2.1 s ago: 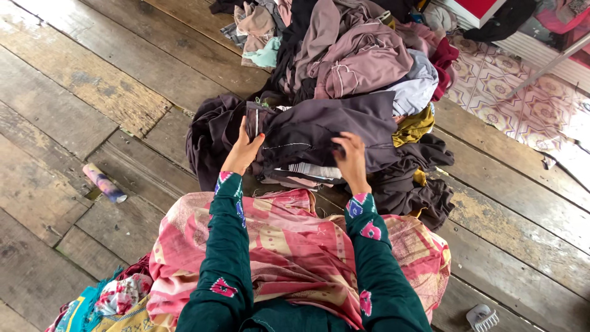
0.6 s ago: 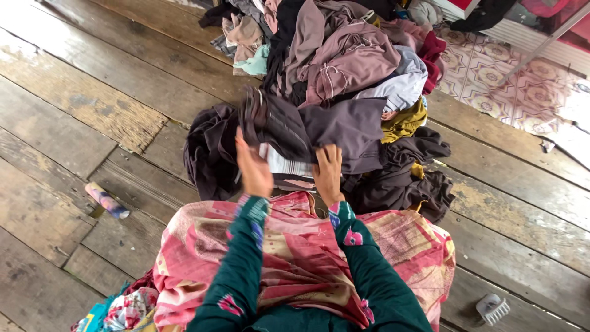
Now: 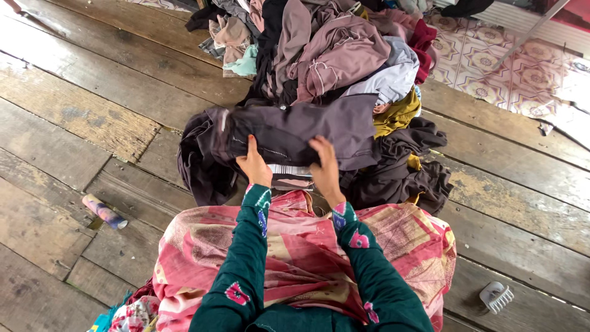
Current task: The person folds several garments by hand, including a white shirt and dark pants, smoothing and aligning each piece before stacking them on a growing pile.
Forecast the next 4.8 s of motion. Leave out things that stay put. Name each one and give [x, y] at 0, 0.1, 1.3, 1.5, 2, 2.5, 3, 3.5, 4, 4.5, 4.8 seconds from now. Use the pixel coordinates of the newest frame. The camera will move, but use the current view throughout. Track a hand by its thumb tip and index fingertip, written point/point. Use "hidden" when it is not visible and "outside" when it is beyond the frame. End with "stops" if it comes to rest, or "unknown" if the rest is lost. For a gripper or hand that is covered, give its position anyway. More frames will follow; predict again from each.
dark purple-gray pants: [297, 135] [292, 134] [316, 134] [314, 136] [313, 134] [315, 132] [322, 132] [297, 139] [281, 141] [286, 143] [285, 144]
left hand: [249, 138]/[247, 142] [244, 139]/[241, 139] [281, 147]/[272, 137] [277, 149]/[269, 148] [301, 161]/[281, 130] [318, 142]/[317, 129] [322, 132]/[312, 118] [237, 126]/[237, 123] [205, 149]/[205, 144] [218, 155]/[209, 151] [219, 158]/[211, 154]
right hand: [313, 165]/[311, 142] [318, 156]/[317, 135] [314, 147]/[295, 147] [313, 149]/[292, 148] [315, 161]/[316, 153] [339, 139]/[331, 132] [318, 141]/[323, 125] [271, 145]/[271, 127] [309, 142]/[318, 128] [263, 149]/[266, 129] [295, 139]/[303, 122]

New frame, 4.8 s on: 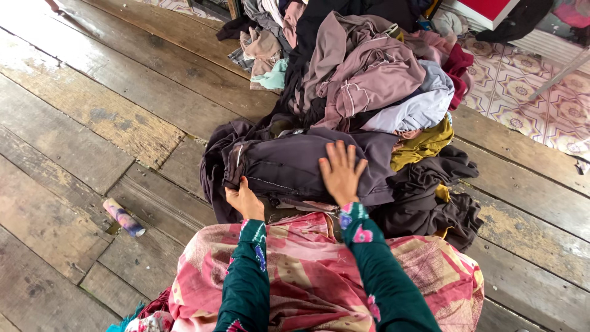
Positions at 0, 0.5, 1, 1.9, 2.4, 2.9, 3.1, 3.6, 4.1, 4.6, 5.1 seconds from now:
dark purple-gray pants: [312, 166] [311, 166] [312, 166] [318, 167] [337, 168] [339, 167] [340, 167] [342, 171] stops
left hand: [243, 176]/[236, 172] [241, 175]/[233, 170] [241, 174]/[234, 170] [255, 171]/[245, 159] [303, 176]/[300, 155] [291, 171]/[291, 156] [300, 176]/[297, 154] [302, 181]/[305, 162] [301, 187]/[305, 166] [304, 187]/[303, 168] [299, 185]/[298, 167]
right hand: [322, 161]/[331, 145] [293, 160]/[302, 142] [316, 177]/[324, 158] [308, 148]/[294, 138] [338, 144]/[329, 136] [336, 161]/[346, 145] [318, 152]/[324, 133] [312, 170]/[317, 152] [318, 173]/[322, 159] [306, 161]/[311, 141] [308, 171]/[310, 151]

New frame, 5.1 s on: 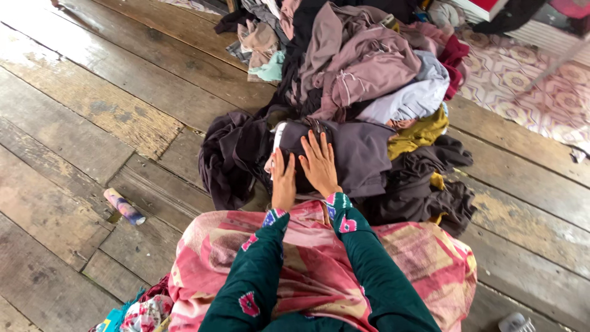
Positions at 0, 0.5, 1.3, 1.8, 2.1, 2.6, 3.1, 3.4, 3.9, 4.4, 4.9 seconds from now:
dark purple-gray pants: [332, 159] [334, 157] [344, 152] [357, 143] [362, 147] [353, 149] [354, 142] [356, 140] [340, 124] [321, 152] [320, 148]
left hand: [293, 171]/[292, 152] [292, 166]/[276, 155] [295, 152]/[295, 156] [282, 153]/[291, 146] [313, 156]/[322, 157] [331, 147]/[339, 149] [344, 143]/[345, 135] [343, 142]/[345, 131] [309, 135]/[304, 116] [291, 171]/[278, 157] [289, 141]/[281, 142]
right hand: [302, 157]/[304, 137] [294, 189]/[310, 162] [309, 187]/[323, 155] [352, 172]/[354, 164] [362, 169]/[352, 164] [362, 174]/[352, 170] [369, 169]/[371, 166] [386, 163]/[380, 160] [378, 144]/[380, 128] [350, 157]/[359, 150] [352, 144]/[357, 143]

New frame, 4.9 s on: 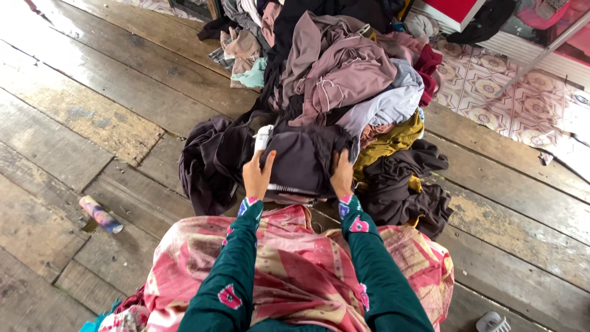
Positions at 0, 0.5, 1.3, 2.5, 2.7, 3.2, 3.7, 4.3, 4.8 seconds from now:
left hand: [273, 153]/[266, 153] [286, 156]/[279, 148] [281, 155]/[275, 150] [274, 164]/[266, 151] [271, 159]/[260, 148] [269, 160]/[258, 148] [285, 160]/[280, 141] [283, 155]/[281, 139] [284, 152]/[281, 136]
right hand: [335, 155]/[340, 154] [330, 150]/[330, 153] [345, 157]/[348, 157] [327, 172]/[333, 170] [329, 168]/[332, 164] [331, 161]/[342, 152] [300, 161]/[304, 144] [301, 157]/[309, 142] [300, 154]/[309, 138]

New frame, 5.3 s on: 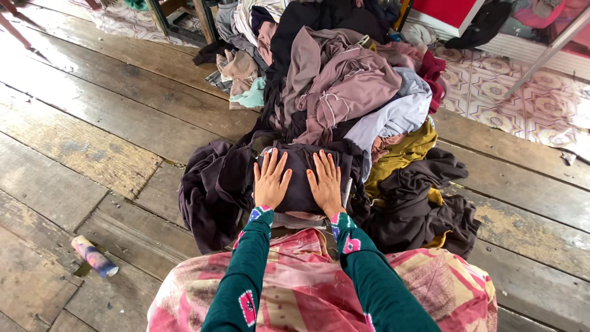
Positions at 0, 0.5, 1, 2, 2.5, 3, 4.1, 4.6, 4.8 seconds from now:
left hand: [290, 171]/[284, 153] [296, 176]/[291, 155] [301, 184]/[298, 165] [272, 180]/[260, 181] [272, 169]/[270, 169] [267, 164]/[255, 163] [295, 156]/[286, 134] [287, 175]/[277, 157] [288, 174]/[278, 156]
right hand: [309, 172]/[316, 155] [307, 179]/[317, 161] [308, 185]/[314, 167] [324, 184]/[347, 172] [332, 169]/[336, 165] [334, 173]/[345, 163] [317, 156]/[327, 139] [305, 178]/[313, 159] [307, 177]/[314, 158]

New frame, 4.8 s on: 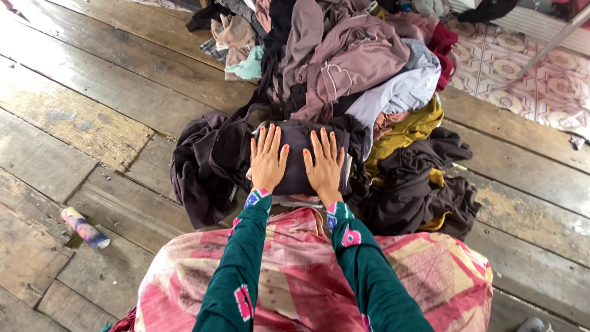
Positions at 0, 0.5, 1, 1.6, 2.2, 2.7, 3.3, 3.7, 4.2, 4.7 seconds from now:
salmon pink garment: [389, 122] [389, 122] [389, 122] [389, 122] [390, 124] [390, 125] [394, 141] [404, 175] [397, 141] [430, 96]
pale blue shirt: [403, 89] [403, 89] [403, 89] [408, 93] [399, 96] [399, 96] [399, 96] [417, 115] outside outside
left hand: [286, 148]/[276, 129] [285, 147]/[275, 128] [290, 150]/[281, 131] [350, 134]/[340, 114] [350, 134]/[347, 123] [352, 134]/[352, 128] [369, 166]/[370, 136] [376, 161]/[382, 128] [390, 114]/[398, 104] [433, 71]/[453, 59]
right hand: [306, 152]/[314, 132] [314, 166]/[316, 145] [322, 171]/[325, 150] [380, 140]/[381, 136] [375, 133]/[385, 123] [379, 137]/[379, 133] [397, 158]/[394, 157] [423, 157]/[418, 154] [416, 151]/[422, 138] [423, 123]/[436, 106]

